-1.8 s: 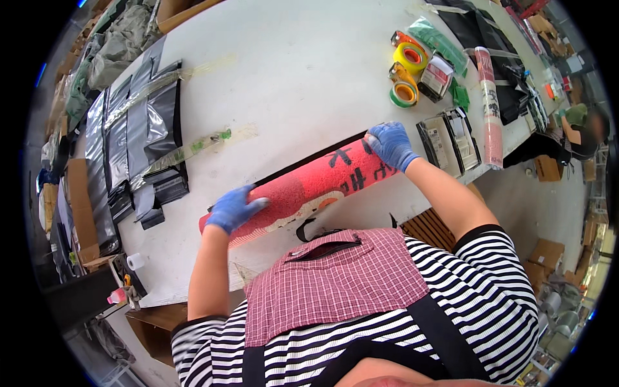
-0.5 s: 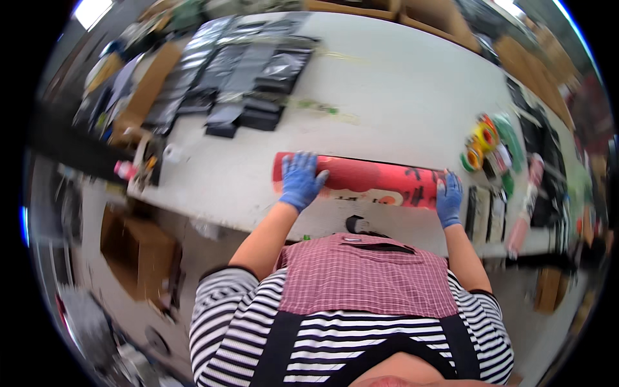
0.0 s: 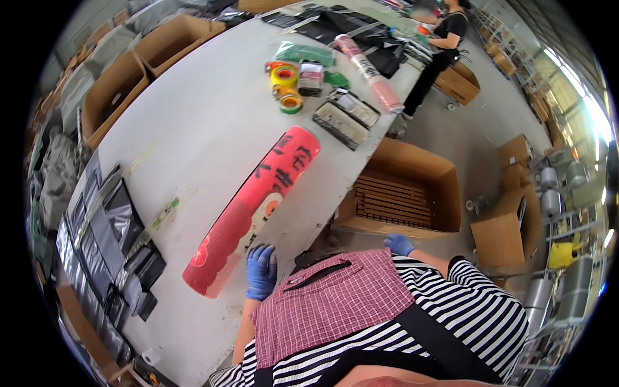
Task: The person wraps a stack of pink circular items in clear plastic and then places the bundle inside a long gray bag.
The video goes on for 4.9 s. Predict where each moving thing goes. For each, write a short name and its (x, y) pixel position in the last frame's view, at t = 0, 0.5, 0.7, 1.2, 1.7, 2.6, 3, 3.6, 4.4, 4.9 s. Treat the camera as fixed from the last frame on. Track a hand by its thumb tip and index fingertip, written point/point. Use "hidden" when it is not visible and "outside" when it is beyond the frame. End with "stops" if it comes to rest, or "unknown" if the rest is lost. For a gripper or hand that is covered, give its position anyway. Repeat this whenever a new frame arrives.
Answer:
left hand: (274, 257)/(273, 246) (317, 271)/(313, 266) (332, 294)/(329, 292) (316, 300)/(315, 301) (319, 262)/(318, 267) (296, 206)/(294, 193) (278, 205)/(277, 198) (275, 209)/(275, 203) stops
right hand: (384, 237)/(385, 236) (396, 241)/(393, 241) (397, 249)/(395, 250) (405, 266)/(404, 268) (402, 257)/(403, 259) (307, 213)/(305, 211) (302, 199)/(301, 194) (312, 175)/(314, 171) (308, 166)/(311, 166) (306, 168)/(307, 169)

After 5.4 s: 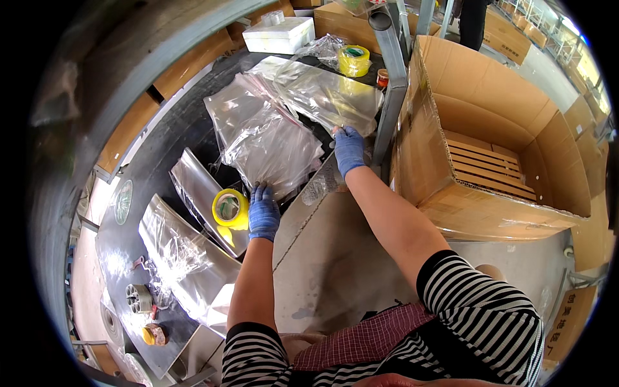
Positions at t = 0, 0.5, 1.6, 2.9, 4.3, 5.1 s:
clear plastic bag: (319, 97) (320, 113) (370, 267) hidden hidden hidden
left hand: (271, 200)/(268, 185) (273, 196)/(272, 183) (377, 146)/(371, 123) unknown
right hand: (335, 125)/(332, 132) (321, 158)/(322, 158) (424, 309)/(419, 310) unknown

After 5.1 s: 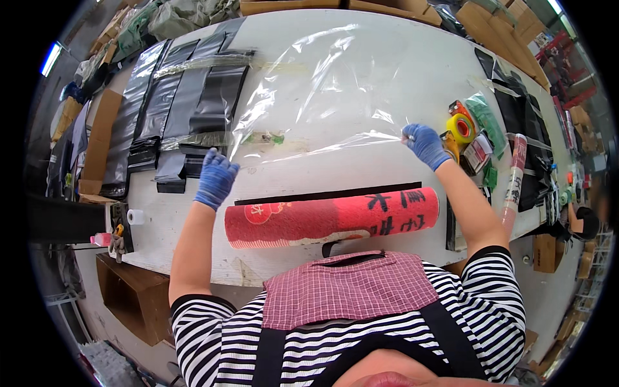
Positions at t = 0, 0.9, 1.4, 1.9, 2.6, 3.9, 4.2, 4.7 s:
clear plastic bag: (319, 97) (315, 127) (319, 139) (315, 138) (321, 140) (317, 124) (331, 130) (316, 137)
left hand: (232, 169)/(235, 167) (241, 181)/(235, 159) (242, 195)/(246, 170) (240, 196)/(244, 170) (238, 196)/(229, 163) (226, 184)/(229, 186) (224, 184)/(228, 185) (230, 195)/(231, 196)
right hand: (403, 140)/(406, 135) (404, 151)/(402, 143) (347, 96)/(344, 88) (353, 90)/(351, 79) (370, 110)/(376, 85) (430, 150)/(427, 156) (423, 161)/(421, 160) (426, 172)/(425, 163)

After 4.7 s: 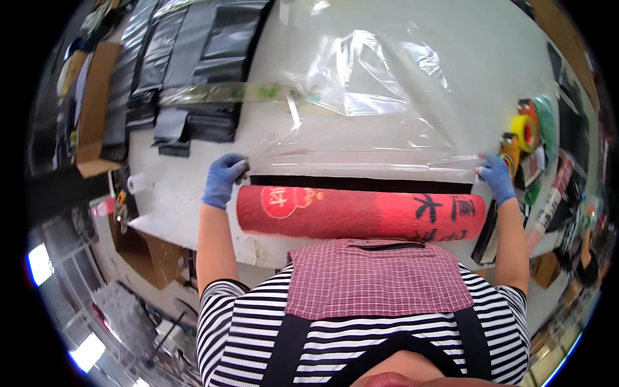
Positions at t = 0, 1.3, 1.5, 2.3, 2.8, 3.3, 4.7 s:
rolled red printed mat: (364, 212) (364, 212) (364, 212) (362, 212) (371, 210) (368, 203) (367, 198)
clear plastic bag: (363, 106) (388, 137) (389, 131) (358, 118) (381, 116) stops
left hand: (243, 163)/(244, 163) (235, 186)/(235, 185) (235, 186)/(235, 183) (243, 198)/(245, 191) (230, 210)/(246, 199) (248, 179)/(251, 188) unknown
right hand: (478, 167)/(478, 155) (474, 180)/(473, 179) (472, 186)/(473, 183) (476, 192)/(476, 189) (481, 209)/(472, 194) (474, 184)/(483, 172) (412, 217)/(413, 175)

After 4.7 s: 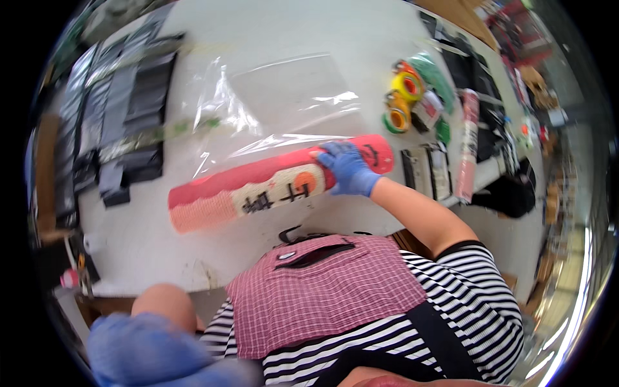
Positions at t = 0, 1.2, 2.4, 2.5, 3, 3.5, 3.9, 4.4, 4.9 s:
rolled red printed mat: (280, 183) (274, 166) (296, 216) (296, 216) (297, 224) (289, 209) (290, 182) (285, 164) (298, 221)
clear plastic bag: (276, 108) (276, 108) (265, 154) (265, 154) (276, 155) (275, 148) (294, 130) (290, 124) (288, 204)
left hand: outside (253, 187)/(252, 149) (202, 223)/(200, 221) (203, 225)/(201, 223) (196, 230)/(193, 231) (180, 217)/(173, 211) (267, 215)/(258, 168) (268, 197)/(257, 150) (286, 243)/(276, 215)
right hand: (330, 191)/(314, 152) (324, 172)/(305, 136) (340, 222)/(325, 192) (340, 222)/(326, 193) (337, 223)/(326, 201) (339, 205)/(316, 180) (324, 187)/(303, 159) (319, 173)/(302, 143) (344, 218)/(320, 191)

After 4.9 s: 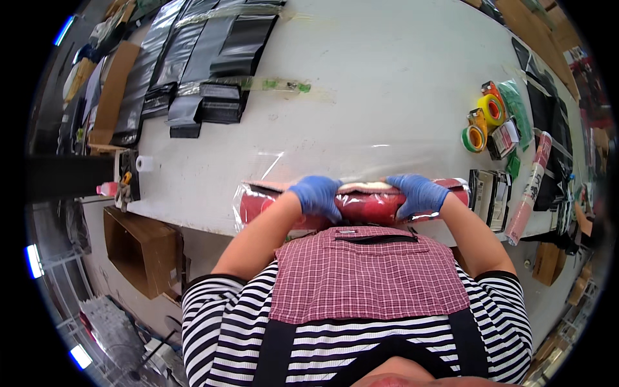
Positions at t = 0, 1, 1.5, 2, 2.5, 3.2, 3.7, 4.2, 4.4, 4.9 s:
rolled red printed mat: (356, 203) (350, 192) (351, 189) (351, 194) (341, 186) (358, 187) (351, 184) (349, 185) (350, 192) (350, 193)
clear plastic bag: (353, 182) (347, 178) (347, 177) (349, 180) (340, 175) (358, 172) (351, 172) (349, 172) (350, 175) (349, 177)
left hand: (338, 219)/(337, 192) (262, 154)/(263, 150) (331, 212)/(336, 175) (281, 215)/(273, 187) (264, 185)/(250, 176) (277, 217)/(274, 184) (270, 207)/(262, 183) (272, 207)/(264, 179) stops
right hand: (400, 214)/(385, 182) (387, 211)/(380, 175) (387, 209)/(377, 171) (412, 205)/(402, 166) (409, 191)/(402, 167) (427, 201)/(418, 160) (426, 189)/(414, 160) (397, 157)/(393, 153) (387, 155)/(383, 155) (382, 156)/(381, 149)

